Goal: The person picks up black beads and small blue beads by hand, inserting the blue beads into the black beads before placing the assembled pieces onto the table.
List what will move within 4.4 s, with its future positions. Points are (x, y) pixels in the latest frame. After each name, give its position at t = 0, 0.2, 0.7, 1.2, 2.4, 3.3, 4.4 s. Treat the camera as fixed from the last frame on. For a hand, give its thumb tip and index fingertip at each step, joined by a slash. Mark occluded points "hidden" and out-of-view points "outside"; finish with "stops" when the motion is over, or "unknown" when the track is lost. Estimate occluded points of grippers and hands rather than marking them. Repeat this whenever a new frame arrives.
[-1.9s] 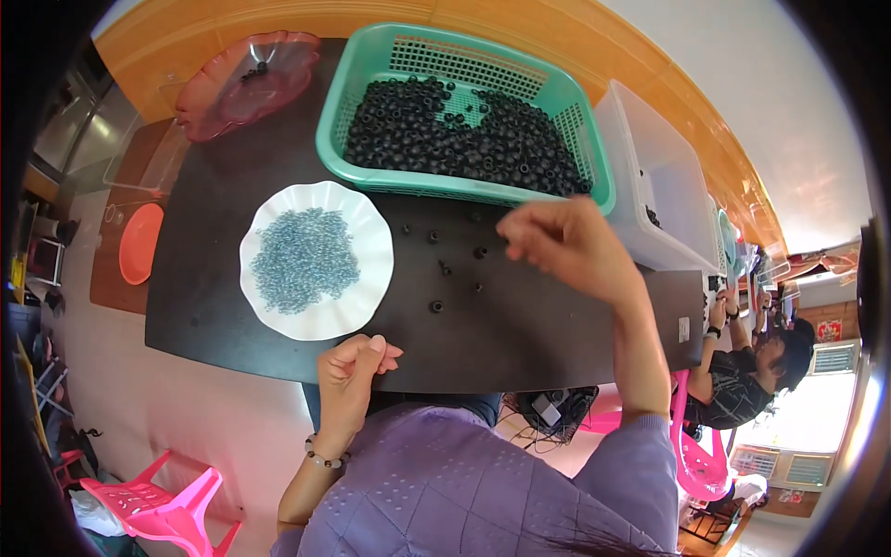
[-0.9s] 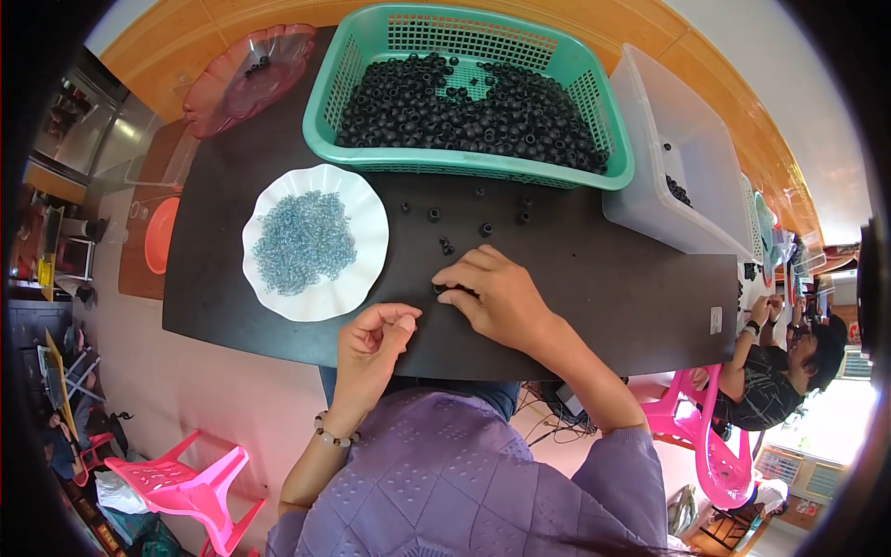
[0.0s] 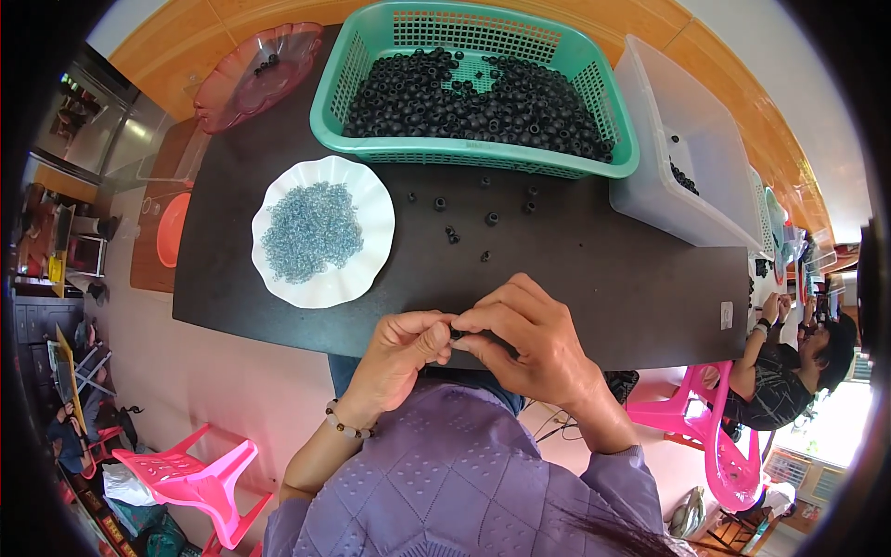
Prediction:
large black hollow bead: (455, 333) (455, 328) (454, 331) (456, 319) (470, 340) (451, 344) (417, 323)
left hand: (438, 327)/(458, 321) (447, 330)/(467, 312) (449, 341)/(451, 284) (452, 333)/(436, 275) (451, 332)/(470, 332) (444, 345)/(453, 334) (409, 324)/(428, 321)
right hand: (471, 339)/(468, 321) (469, 341)/(465, 310) (464, 349)/(458, 314) (480, 322)/(471, 304) (491, 340)/(475, 325) (471, 347)/(458, 316) (386, 211)/(377, 207)

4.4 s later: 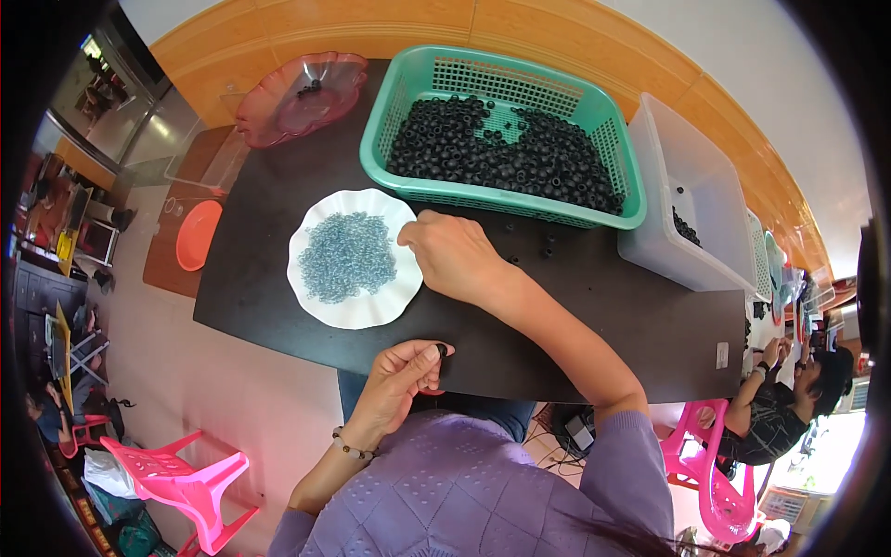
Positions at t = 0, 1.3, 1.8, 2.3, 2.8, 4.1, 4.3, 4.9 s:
large black hollow bead: (441, 350) (410, 325) (414, 329) (416, 329) (414, 330) (447, 337) (461, 342) (459, 350)
tiny silvery-blue coil bead: hidden hidden hidden hidden (394, 247) (456, 336) (471, 343) (467, 349)
left hand: (434, 350)/(450, 349) (398, 327)/(423, 327) (404, 330)/(427, 330) (405, 331)/(426, 331) (405, 332)/(427, 331) (435, 340)/(454, 333) (449, 343)/(467, 338) (447, 349)/(461, 347)
right hand: (418, 245)/(409, 241) (403, 243)/(394, 236) (414, 250)/(400, 243) (408, 253)/(403, 245) (401, 249)/(403, 243) (481, 329)/(468, 324) (499, 342)/(486, 335) (485, 351)/(484, 344)

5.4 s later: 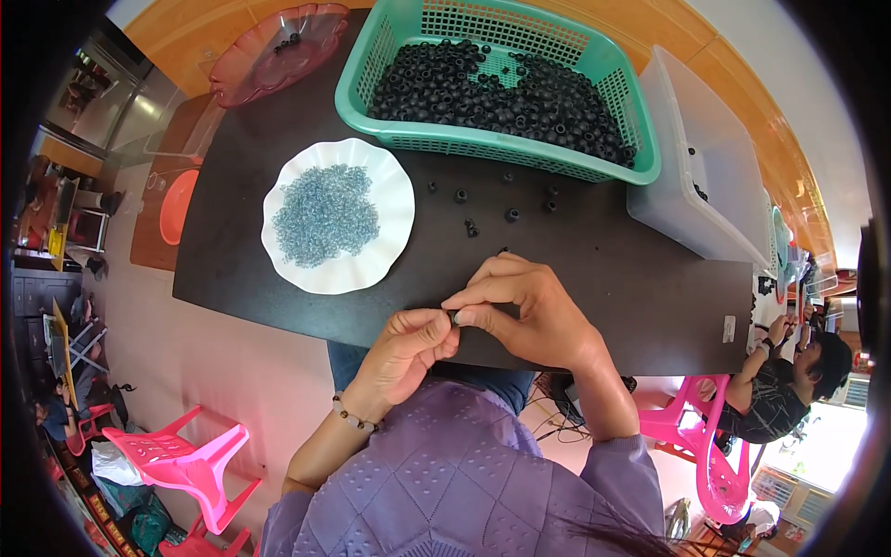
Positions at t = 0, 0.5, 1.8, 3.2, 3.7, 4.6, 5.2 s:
large black hollow bead: (454, 319) (466, 318) (438, 312) (464, 317) (464, 322) (465, 334) (470, 345)
small black bead insert: (472, 231) (472, 231) (476, 233) (486, 315) (477, 321) (476, 335) (480, 346)
left hand: (444, 319)/(459, 331) (444, 309)/(459, 320) (426, 313)/(444, 308) (451, 320)/(467, 316) (452, 323)/(466, 323) (458, 340)/(468, 326) (462, 350)/(472, 339)
right hand: (470, 318)/(457, 304) (483, 325)/(469, 301) (478, 245)/(488, 232) (490, 322)/(490, 301) (486, 323)/(485, 307) (482, 343)/(474, 312) (486, 356)/(455, 330)

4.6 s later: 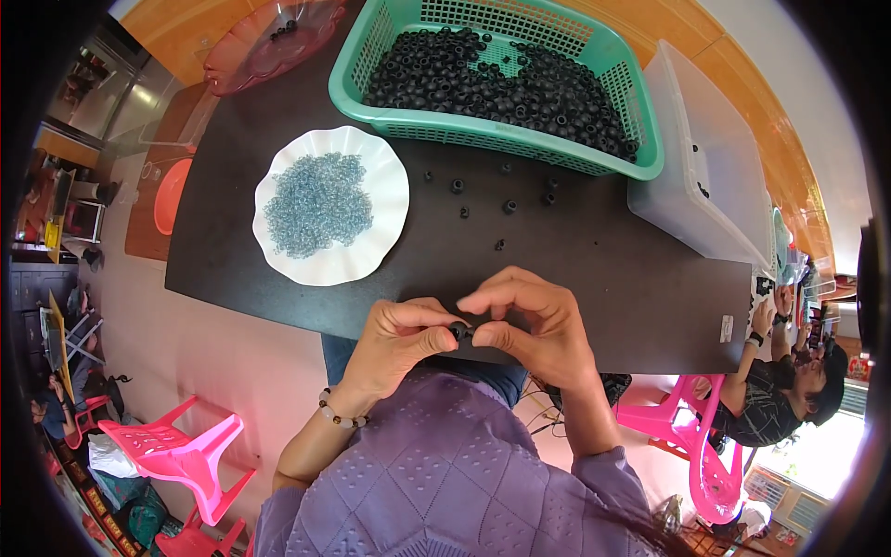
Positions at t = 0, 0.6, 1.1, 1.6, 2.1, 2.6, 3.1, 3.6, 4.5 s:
large black hollow bead: (458, 330) (463, 342) (460, 337) (462, 343) (467, 353) (469, 362) (471, 347) (472, 327) (483, 330)
small black bead insert: (469, 331) (473, 343) (473, 338) (474, 345) (478, 355) (479, 362) (480, 348) (486, 327) hidden
left hand: (451, 336)/(462, 322) (454, 346)/(465, 334) (455, 348)/(465, 335) (458, 352)/(467, 344) (465, 364)/(471, 349) (468, 370)/(472, 359) (471, 362)/(470, 356) (470, 339)/(472, 325) (477, 344)/(476, 333)
right hand: (475, 339)/(468, 307) (479, 354)/(448, 326) (489, 340)/(443, 319) (488, 346)/(444, 329) (492, 359)/(451, 342) (490, 369)/(455, 353) (496, 352)/(455, 334) (533, 314)/(462, 290) (485, 354)/(473, 316)

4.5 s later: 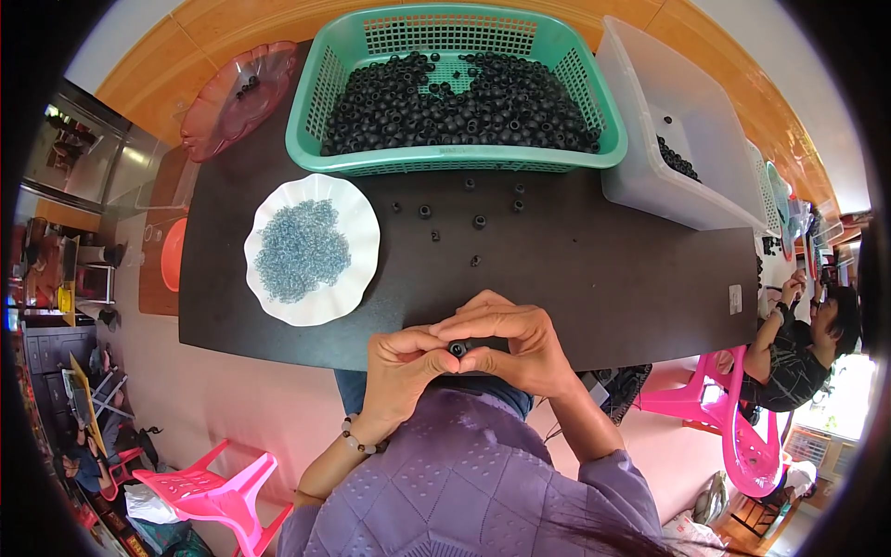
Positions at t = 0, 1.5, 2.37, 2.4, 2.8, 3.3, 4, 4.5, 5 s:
large black hollow bead: (425, 212) (425, 212) (455, 303) (456, 304) (462, 314) (450, 324) (439, 332) (429, 335) (434, 314)
left hand: (457, 362)/(455, 351) (440, 331)/(437, 352) (425, 316)/(442, 329) (423, 316)/(441, 328) (420, 319)/(441, 319) (431, 332)/(441, 308) (420, 326)/(441, 323) (421, 328)/(442, 323) (418, 316)/(444, 310)
right hand: (460, 371)/(445, 337) (442, 217)/(439, 200) (466, 304)/(446, 297) (466, 307)/(447, 299) (478, 310)/(450, 313) (467, 309)/(446, 326) (455, 340)/(442, 317) (452, 342)/(441, 323) (457, 325)/(453, 316)

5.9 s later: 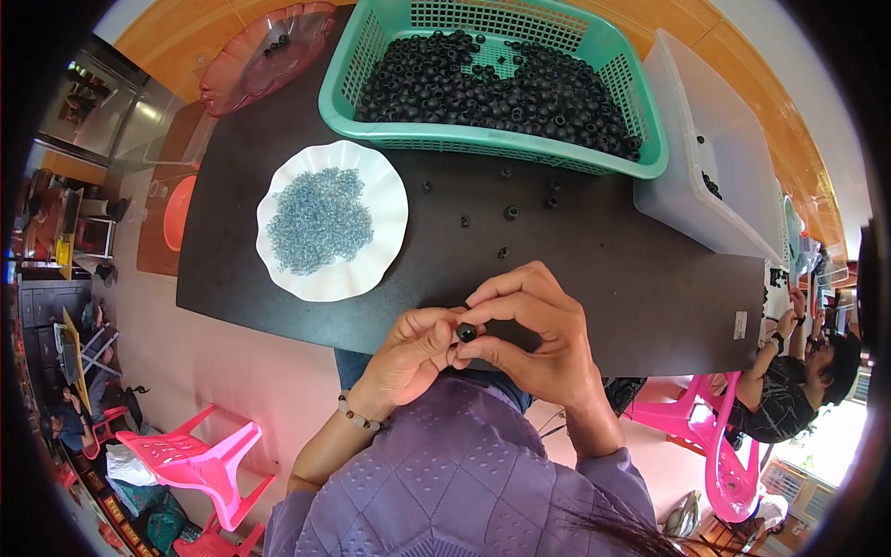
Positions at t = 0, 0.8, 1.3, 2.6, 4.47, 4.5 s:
large black hollow bead: (466, 331) (457, 341) (436, 331) (404, 322) (433, 318) (434, 319)
tiny silvery-blue coil bead: hidden hidden hidden (367, 192) (438, 322) (438, 322)
left hand: (436, 324)/(466, 319) (438, 329)/(466, 333) (423, 332)/(443, 331) (395, 327)/(415, 321) (418, 325)/(442, 309) (420, 326)/(443, 310)
right hand: (471, 346)/(474, 317) (455, 353)/(464, 329) (492, 288)/(491, 263) (380, 193)/(371, 186) (452, 319)/(445, 313) (452, 320)/(447, 315)

